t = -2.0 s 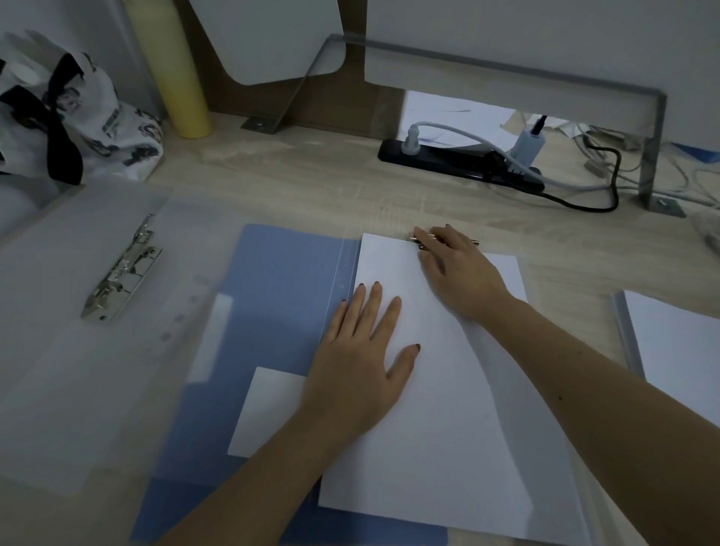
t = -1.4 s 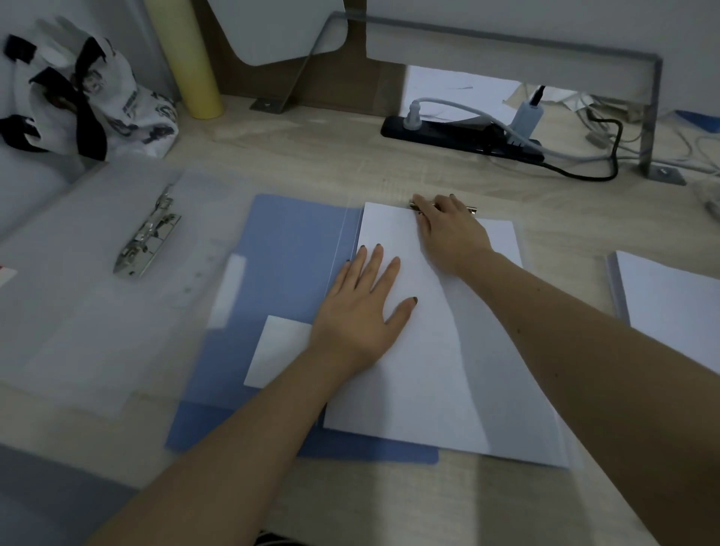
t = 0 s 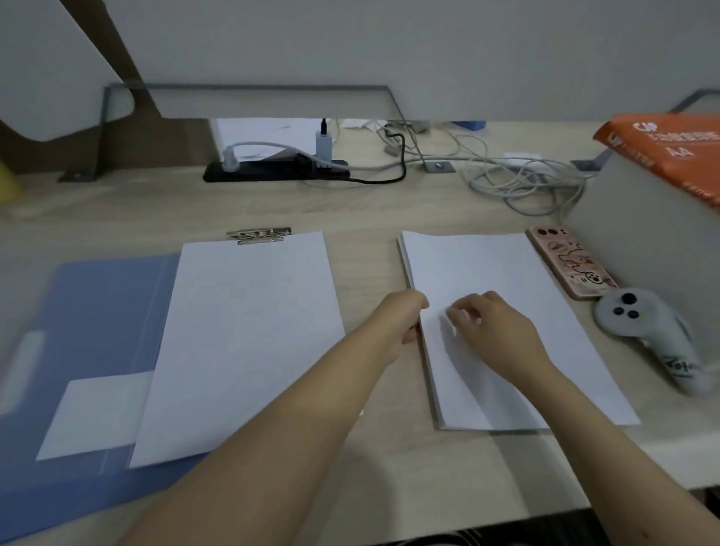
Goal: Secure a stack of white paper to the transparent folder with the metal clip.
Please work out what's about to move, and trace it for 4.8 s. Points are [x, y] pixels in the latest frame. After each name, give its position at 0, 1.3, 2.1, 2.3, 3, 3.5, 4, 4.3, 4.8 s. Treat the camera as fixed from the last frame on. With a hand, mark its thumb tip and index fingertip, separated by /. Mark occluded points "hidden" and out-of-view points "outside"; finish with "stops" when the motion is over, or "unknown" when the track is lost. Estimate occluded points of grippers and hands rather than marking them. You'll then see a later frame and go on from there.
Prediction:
transparent folder with metal clips: [135, 349] [135, 349] [135, 349] [135, 349] [168, 382] [170, 374] [147, 366] [149, 367] [141, 368]
stack of white paper: [506, 321] [511, 317] [199, 299] [120, 319] [72, 341] [73, 340] [69, 346] stops
left hand: [424, 302]/[432, 308] [451, 320]/[452, 313] [69, 313]/[80, 300] outside outside outside outside outside outside
right hand: [450, 304]/[453, 301] [475, 301]/[466, 292] [235, 309]/[228, 293] [154, 328]/[145, 314] [77, 347]/[85, 330] [77, 348]/[82, 331] [83, 347]/[83, 333] [84, 348]/[90, 331] [83, 350]/[92, 332]

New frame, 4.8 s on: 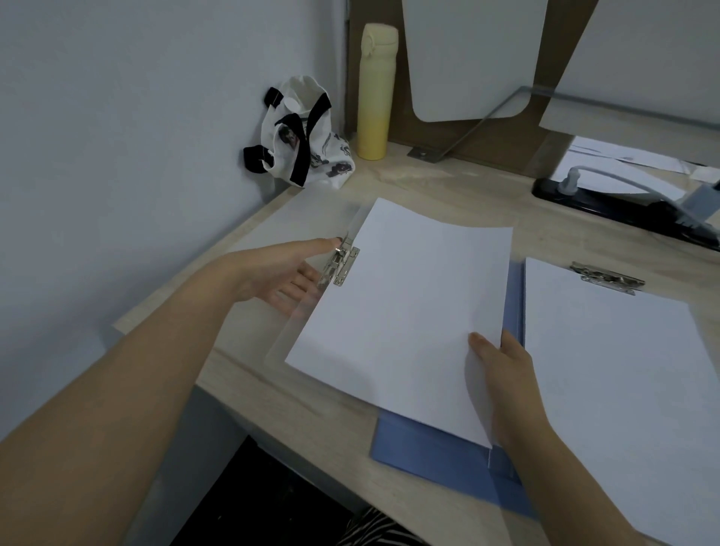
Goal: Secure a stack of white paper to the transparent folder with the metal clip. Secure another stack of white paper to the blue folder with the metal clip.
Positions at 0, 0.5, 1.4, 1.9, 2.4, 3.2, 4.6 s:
blue folder: [444, 456] [444, 456] [444, 456] [444, 456] [473, 416] [650, 364] [636, 388]
transparent folder with metal clips: [506, 371] [507, 372] [503, 303] [594, 359] [546, 355] [550, 456] [486, 450]
transparent folder with metal clips: [287, 231] [287, 231] [287, 231] [287, 231] [287, 231] [287, 231] [316, 302]
stack of white paper: [624, 388] [624, 388] [624, 388] [624, 388] [552, 461] [579, 480] hidden
stack of white paper: [416, 310] [415, 311] [581, 321] [656, 391] [594, 383] hidden hidden
left hand: [342, 243]/[333, 289] [325, 281]/[331, 290] [597, 267]/[607, 219] [509, 368]/[491, 329] [454, 362]/[465, 356] [512, 323]/[532, 320] [286, 283]/[261, 257]
right hand: [471, 331]/[467, 314] [473, 332]/[467, 319] [653, 297]/[570, 294] outside [707, 429]/[717, 443] outside/[706, 424] [449, 339]/[452, 299]

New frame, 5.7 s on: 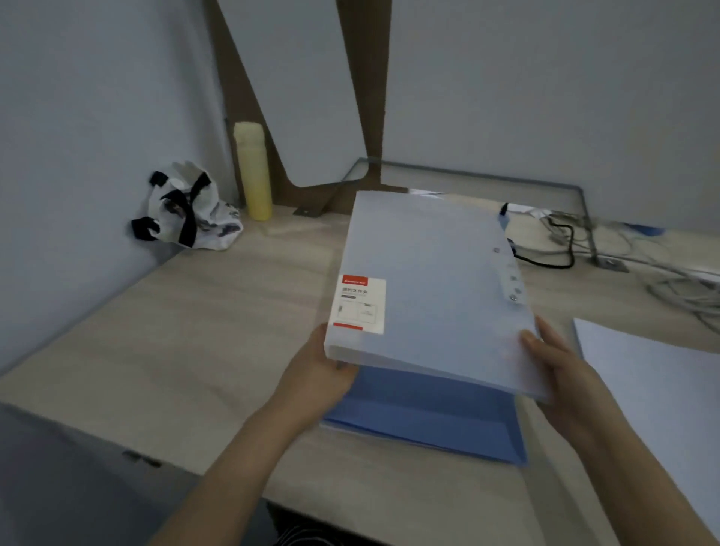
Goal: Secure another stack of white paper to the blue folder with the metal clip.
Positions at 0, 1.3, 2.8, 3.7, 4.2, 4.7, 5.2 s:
blue folder: [428, 408] [258, 327] [267, 331] stops
transparent folder with metal clips: hidden [460, 371] [348, 342] [361, 355] [361, 351] [364, 362] [365, 349]
left hand: [369, 340]/[372, 311] [339, 361]/[330, 311] [213, 287]/[233, 297] [215, 323]/[233, 323] [232, 247]/[242, 278] [254, 265]/[248, 277] [409, 301]/[401, 274]
right hand: [515, 331]/[501, 303] [548, 409]/[549, 382] [363, 349]/[367, 322] [377, 347]/[380, 318] [379, 345]/[382, 316] [385, 343]/[383, 316] [436, 309]/[444, 288]

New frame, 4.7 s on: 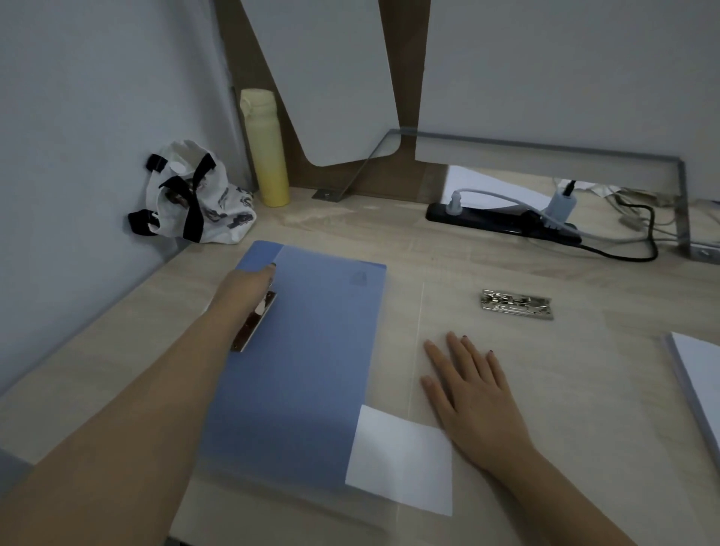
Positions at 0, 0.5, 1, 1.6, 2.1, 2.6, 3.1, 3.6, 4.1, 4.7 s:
stack of white paper: [700, 383] [700, 383] [700, 383] [700, 383] [700, 383] outside outside outside outside outside
left hand: [271, 268]/[264, 285] [462, 313]/[449, 277] [480, 330]/[448, 291] [481, 331]/[449, 293] [570, 357]/[547, 323] outside outside/[713, 404] outside outside outside
right hand: [440, 380]/[428, 332] [494, 321]/[502, 293] [490, 307]/[482, 298] [566, 290]/[573, 283] outside outside outside outside outside outside

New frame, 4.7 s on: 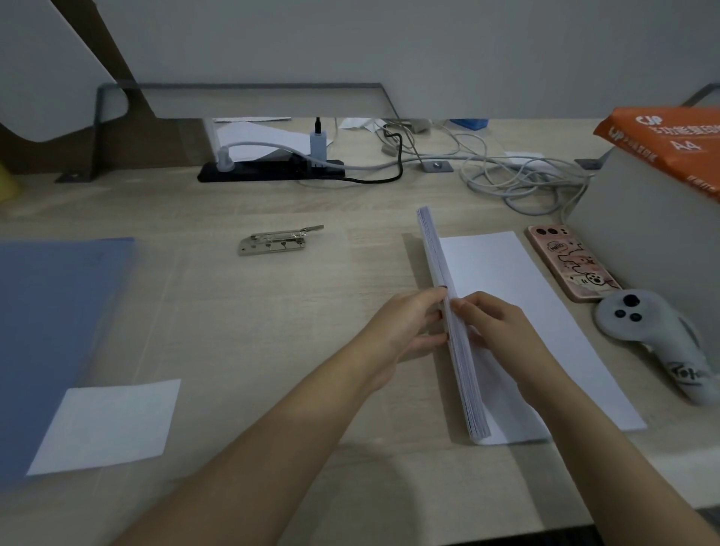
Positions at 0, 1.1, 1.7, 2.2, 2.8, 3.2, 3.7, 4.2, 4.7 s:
stack of white paper: [518, 326] [514, 328] [461, 328] [257, 352] [264, 359] [259, 354] [266, 352] [265, 343] [259, 336]
left hand: [446, 290]/[452, 292] [444, 293]/[442, 282] [399, 280]/[404, 260] [184, 306]/[193, 289] [175, 329]/[164, 349] [174, 320]/[180, 308] [178, 319]/[181, 310] [178, 313]/[181, 304] [171, 310]/[173, 300]
right hand: [449, 298]/[445, 319] [461, 302]/[461, 323] [501, 280]/[516, 263] [344, 289]/[335, 291] [343, 309]/[348, 319] [344, 306]/[328, 299] [350, 299]/[347, 300] [346, 294]/[342, 284] [339, 288]/[338, 278]

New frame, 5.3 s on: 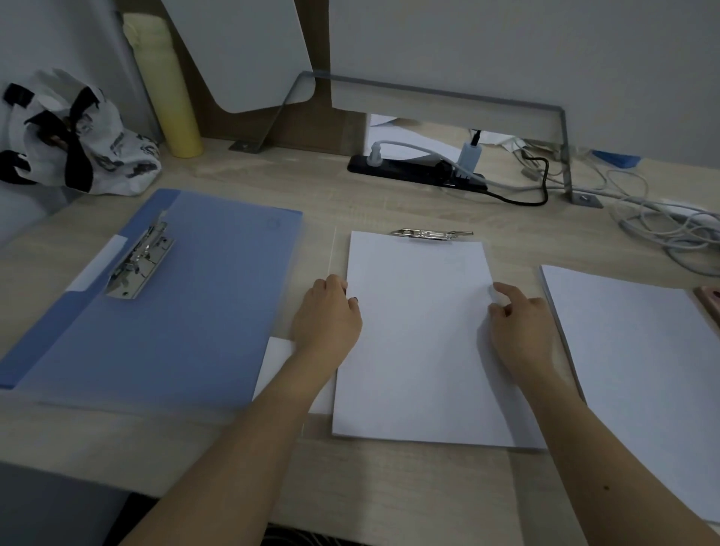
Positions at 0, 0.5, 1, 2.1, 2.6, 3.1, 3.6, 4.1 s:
stack of white paper: [641, 366] [641, 366] [641, 366] [641, 366] [641, 366] [623, 390] [672, 352] [540, 260]
left hand: [348, 291]/[341, 281] [387, 300]/[373, 263] [400, 307]/[372, 260] [412, 306]/[377, 262] [601, 373]/[590, 323] [599, 403]/[579, 349] [611, 319]/[549, 302] [455, 240]/[457, 229]
right hand: [498, 303]/[493, 284] [499, 307]/[490, 291] [458, 228]/[461, 218] [421, 250]/[413, 227] [689, 356]/[689, 344] outside outside [658, 211]/[638, 197]

